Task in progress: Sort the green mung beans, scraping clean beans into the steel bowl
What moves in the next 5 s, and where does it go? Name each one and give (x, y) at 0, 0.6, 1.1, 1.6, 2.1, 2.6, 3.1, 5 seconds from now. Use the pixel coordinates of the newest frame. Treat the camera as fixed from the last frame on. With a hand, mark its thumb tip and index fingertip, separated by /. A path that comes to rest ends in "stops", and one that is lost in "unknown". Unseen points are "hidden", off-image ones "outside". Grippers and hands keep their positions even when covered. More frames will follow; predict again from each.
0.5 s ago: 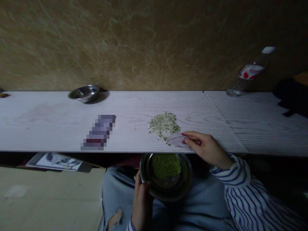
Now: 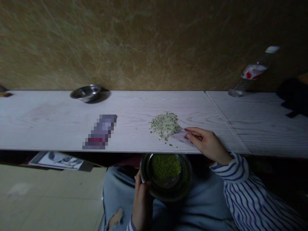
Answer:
steel bowl of green mung beans: (166, 176) (167, 176) (166, 176) (166, 176) (163, 176) (155, 172) hidden hidden
clear plastic protractor scraper: (182, 136) (177, 138) (176, 139) (166, 146) (174, 139) (158, 137) (165, 141) (167, 125)
left hand: (147, 179)/(146, 165) (148, 178)/(146, 164) (148, 178)/(145, 164) (148, 179)/(146, 165) (144, 178)/(142, 163) (137, 175)/(135, 162) unknown
right hand: (187, 135)/(182, 131) (183, 137)/(178, 132) (182, 137)/(176, 133) (175, 145)/(168, 141) (178, 138)/(173, 132) (165, 137)/(160, 132) (172, 141)/(167, 136) (175, 125)/(169, 122)

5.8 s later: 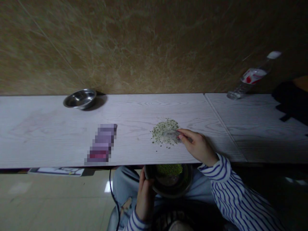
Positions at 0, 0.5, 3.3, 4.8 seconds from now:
clear plastic protractor scraper: (173, 135) (169, 142) (167, 143) (168, 139)
left hand: (151, 176)/(149, 162) (150, 177)/(147, 163) (147, 179)/(146, 164) (145, 180)/(142, 164)
right hand: (180, 135)/(174, 131) (178, 141)/(172, 137) (174, 143)/(169, 139) (174, 141)/(170, 135)

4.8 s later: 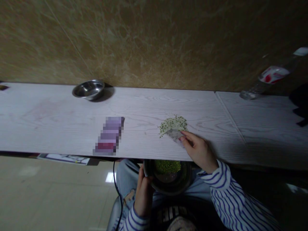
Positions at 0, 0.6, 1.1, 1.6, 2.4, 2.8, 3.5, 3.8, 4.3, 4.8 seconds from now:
clear plastic protractor scraper: (176, 135) (173, 118) (159, 117) (164, 133) (179, 133) (180, 134) (190, 145) (193, 147) (194, 151) (193, 152)
right hand: (182, 138)/(178, 132) (179, 120)/(174, 116) (167, 113)/(160, 114) (167, 125)/(163, 129) (187, 130)/(179, 130) (192, 137)/(182, 134) (204, 150)/(193, 146) (207, 153)/(198, 149) (208, 156)/(200, 153) (207, 156)/(199, 152)

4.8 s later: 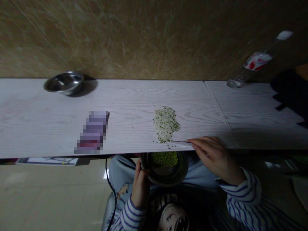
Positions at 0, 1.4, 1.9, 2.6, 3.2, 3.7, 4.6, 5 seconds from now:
clear plastic protractor scraper: (181, 142) (180, 142) (178, 145) (174, 144) (172, 142) (169, 138) (162, 137) (169, 145)
right hand: (195, 145)/(187, 142) (193, 144)/(184, 141) (191, 148)/(183, 143) (187, 146)/(178, 142) (184, 144)/(176, 141) (181, 140)/(173, 136) (173, 137)/(165, 134) (180, 142)/(172, 141)

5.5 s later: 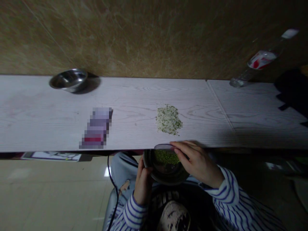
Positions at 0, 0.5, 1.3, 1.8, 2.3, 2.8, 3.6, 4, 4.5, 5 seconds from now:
clear plastic protractor scraper: (165, 147) (175, 138) (185, 117) (188, 124) (189, 129) (195, 132) (194, 138) (194, 138) (191, 141) (191, 138)
right hand: (177, 147)/(169, 143) (187, 138)/(178, 136) (193, 119)/(188, 115) (197, 125)/(191, 121) (199, 130)/(193, 125) (205, 135)/(198, 129) (205, 141)/(198, 135) (206, 141)/(198, 136) (203, 143)/(195, 138) (202, 140)/(195, 135)

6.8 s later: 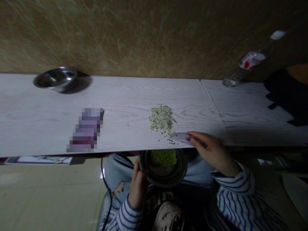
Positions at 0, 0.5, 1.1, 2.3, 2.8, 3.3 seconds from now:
clear plastic protractor scraper: (181, 137) (178, 138) (177, 133) (169, 131) (167, 134) (167, 131)
right hand: (191, 139)/(185, 134) (189, 139)/(182, 135) (187, 135)/(180, 130) (180, 132)/(173, 128) (176, 133)/(168, 129) (176, 131)/(169, 126)

